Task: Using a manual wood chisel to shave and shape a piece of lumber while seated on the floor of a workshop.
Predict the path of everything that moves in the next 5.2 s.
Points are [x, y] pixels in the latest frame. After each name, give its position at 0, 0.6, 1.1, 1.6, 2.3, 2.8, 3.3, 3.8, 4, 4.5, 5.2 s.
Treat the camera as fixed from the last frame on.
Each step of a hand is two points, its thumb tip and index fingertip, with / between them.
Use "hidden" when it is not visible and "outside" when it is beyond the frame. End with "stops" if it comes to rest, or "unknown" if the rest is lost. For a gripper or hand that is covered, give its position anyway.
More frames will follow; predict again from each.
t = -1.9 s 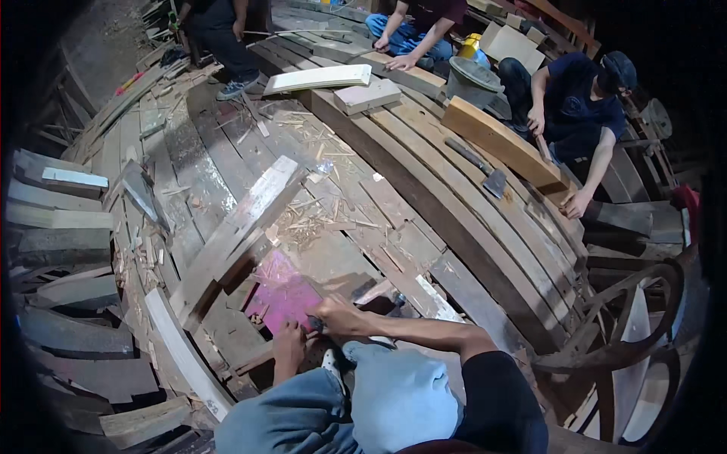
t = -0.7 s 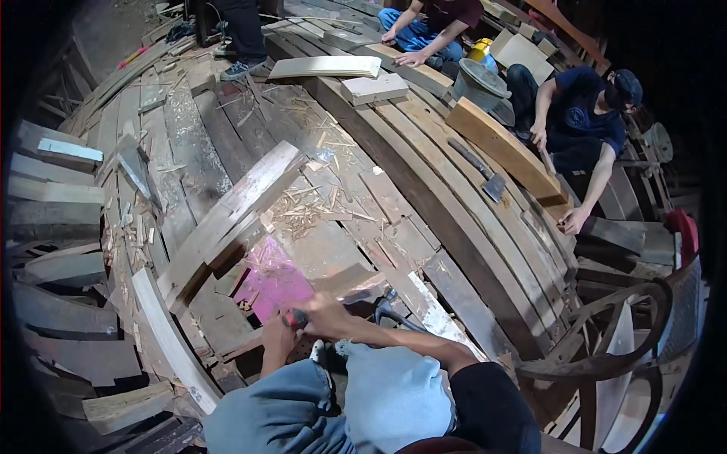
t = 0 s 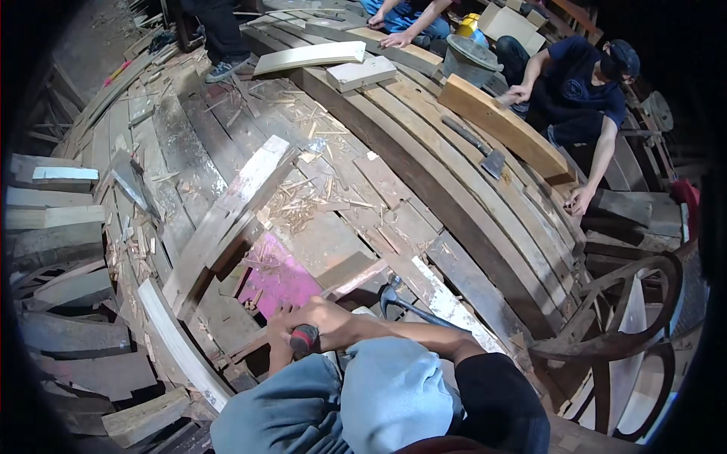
red and black handled chisel: [303, 338] [285, 334] [287, 334] [287, 328] [292, 321] [295, 318] [297, 318] [300, 318] [289, 324] [298, 320] [300, 321]
right hand: [299, 343]/[284, 332] [292, 341]/[281, 330] [304, 335]/[290, 328] [302, 330]/[285, 324] [306, 323]/[294, 314] [306, 321]/[293, 311] [311, 323]/[295, 313] [308, 324]/[294, 314] [302, 326]/[290, 316] [311, 325]/[297, 314] [310, 326]/[298, 314]

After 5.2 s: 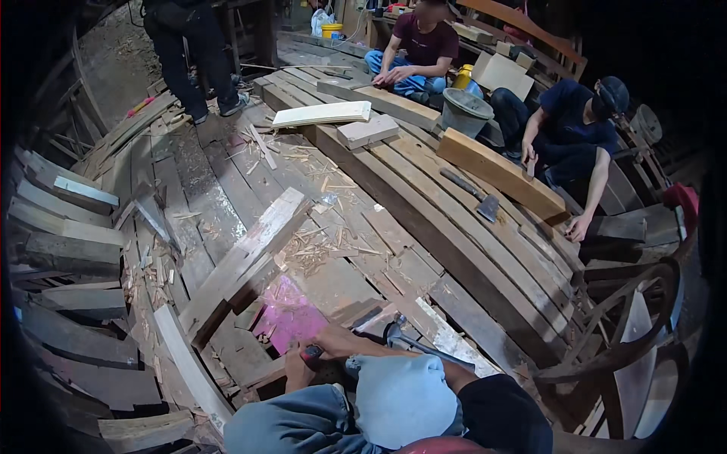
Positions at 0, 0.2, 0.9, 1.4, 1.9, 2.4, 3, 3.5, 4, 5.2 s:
red and black handled chisel: [310, 353] [310, 352] hidden hidden [378, 339] [363, 361] [325, 251] [364, 194] [411, 193] [434, 193]
curved brown wooden plank: [269, 373] [269, 371] [273, 348] [250, 305] [263, 314] [264, 312] [263, 304] [260, 308] [271, 305] [257, 320]
white perforated clog: hidden hidden hidden [351, 348] [353, 354] [353, 363] [322, 252] [341, 199] [371, 194] [368, 195]
left hand: [317, 358]/[308, 345] [316, 357]/[307, 344] [306, 337]/[306, 330] [248, 326]/[235, 322] [261, 329]/[248, 324] [257, 322]/[245, 316] [255, 326]/[241, 315] [252, 330]/[238, 320] [256, 327]/[243, 316] [257, 322]/[244, 314]
right hand: [319, 358]/[308, 347] [320, 357]/[308, 346] [325, 347]/[312, 334] [369, 362]/[366, 342] [382, 385]/[379, 360] [395, 429]/[389, 385] [319, 264]/[344, 224] [346, 194]/[370, 174] [383, 192]/[399, 182] [415, 162]/[419, 174]

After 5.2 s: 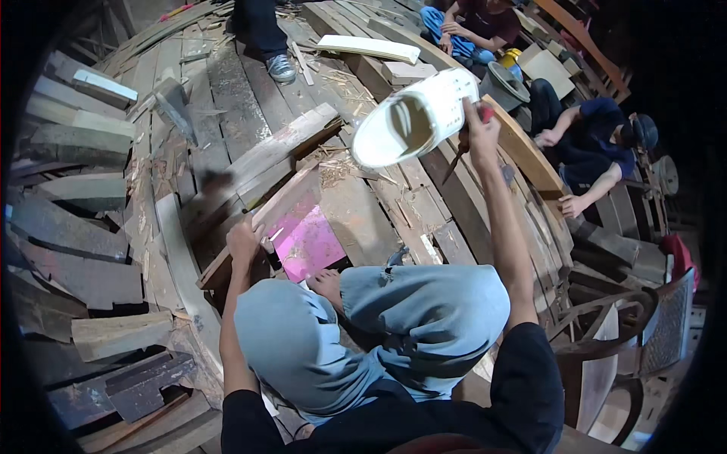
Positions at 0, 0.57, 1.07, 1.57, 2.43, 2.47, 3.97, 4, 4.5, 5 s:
red and black handled chisel: [473, 134] [374, 199] [361, 209] [392, 222] [356, 180] [356, 173] [350, 188] [351, 186] [349, 185] [353, 195]
curved brown wooden plank: [264, 222] [266, 216] [265, 207] [270, 211] [278, 232] [280, 229] [279, 246] [278, 244] stops
white perforated clog: [416, 118] [343, 217] [342, 234] [368, 231] [325, 246] stops
left hand: [264, 224]/[251, 215] [261, 225]/[248, 216] [260, 223]/[248, 215] [265, 226]/[252, 215] [285, 235]/[273, 226] [284, 237]/[271, 231] [274, 262]/[267, 242] [274, 262]/[268, 241] [274, 257]/[266, 240] [268, 249]/[256, 236]
right hand: [464, 103]/[463, 115] [354, 208]/[359, 199] [348, 224]/[364, 220] [376, 224]/[385, 228] [341, 158]/[348, 169] [340, 148]/[348, 161] [349, 161]/[357, 175] [351, 159]/[358, 174] [357, 167]/[361, 183] [328, 188]/[331, 194]

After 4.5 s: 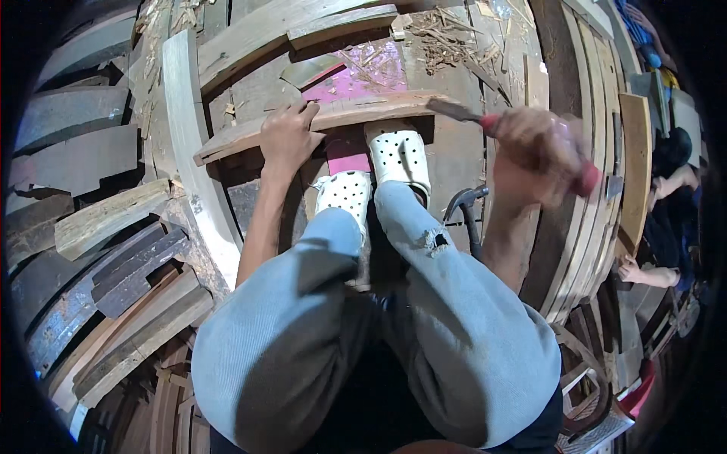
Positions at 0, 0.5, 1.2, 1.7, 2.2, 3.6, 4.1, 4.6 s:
red and black handled chisel: [509, 134] [491, 134] [473, 127] [472, 130] [499, 124] [452, 110] [498, 124] [524, 133]
curved brown wooden plank: [329, 116] [333, 108] [330, 99] [330, 100] [334, 101] [325, 121] [328, 119] [331, 118]
left hand: [323, 134]/[318, 109] [318, 120]/[305, 97] [321, 110]/[307, 91] [325, 110]/[309, 90] [326, 110]/[314, 93] [311, 140]/[315, 110] stops
right hand: [542, 121]/[527, 145] [462, 102]/[458, 110] [453, 92]/[450, 115] [448, 96]/[450, 117] [485, 87]/[481, 102] [514, 97]/[512, 106] [560, 118]/[555, 128] [572, 132]/[564, 142]

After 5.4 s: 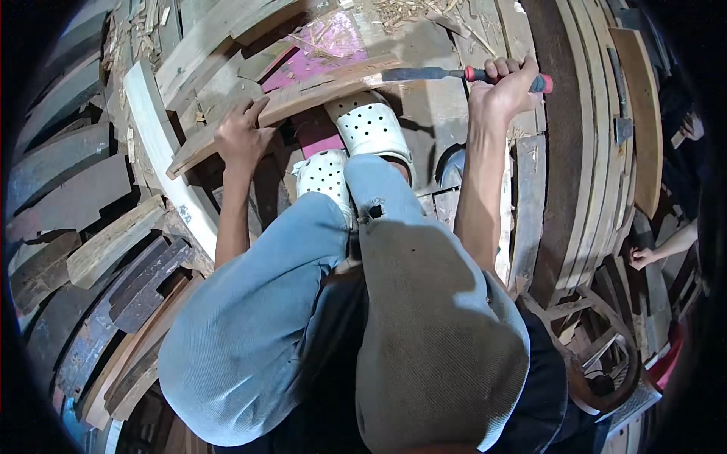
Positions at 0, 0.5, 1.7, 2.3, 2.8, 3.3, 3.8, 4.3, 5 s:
red and black handled chisel: [468, 75] [454, 75] [466, 73] [481, 72] [483, 71] [522, 78] [522, 81] [445, 77] [511, 133]
curved brown wooden plank: [286, 103] [284, 104] [284, 105] [283, 101] [285, 100] [284, 101] [286, 100] [280, 104] [273, 85]
left hand: [268, 128]/[265, 99] [269, 128]/[263, 101] [269, 129]/[263, 100] [268, 127]/[260, 98] [267, 126]/[260, 99] [269, 130]/[260, 100] [266, 130]/[258, 100] [261, 131]/[257, 102] [254, 111]/[248, 94]
right hand: [527, 55]/[523, 72] [519, 57]/[513, 69] [528, 52]/[523, 69] [541, 60]/[537, 77] [549, 61]/[542, 76] [568, 73]/[561, 91] [568, 76]/[561, 94] [507, 47]/[501, 61] [567, 117]/[559, 133]

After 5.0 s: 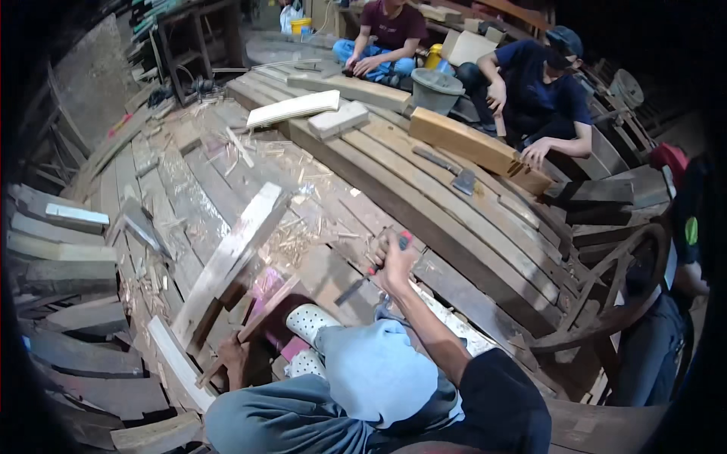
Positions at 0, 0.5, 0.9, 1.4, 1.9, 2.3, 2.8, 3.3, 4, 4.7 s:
red and black handled chisel: [373, 270] [479, 305] [527, 297] [363, 268] [340, 314] [331, 336] [322, 339] [320, 331] stops
curved brown wooden plank: [252, 325] [213, 278] [165, 255] [238, 266] [288, 302] stops
left hand: [247, 345]/[239, 334] [206, 308]/[190, 311] [147, 298]/[124, 308] [231, 290]/[220, 293] [289, 309]/[278, 303] [298, 304]/[282, 304] [295, 311]/[281, 304] [294, 312]/[279, 298] stops
right hand: [391, 231]/[396, 243] [505, 269]/[504, 281] [554, 265]/[549, 277] [354, 264]/[356, 263] [328, 315]/[334, 305] [324, 337]/[325, 318] [319, 343]/[318, 329] [318, 333]/[317, 319] stops

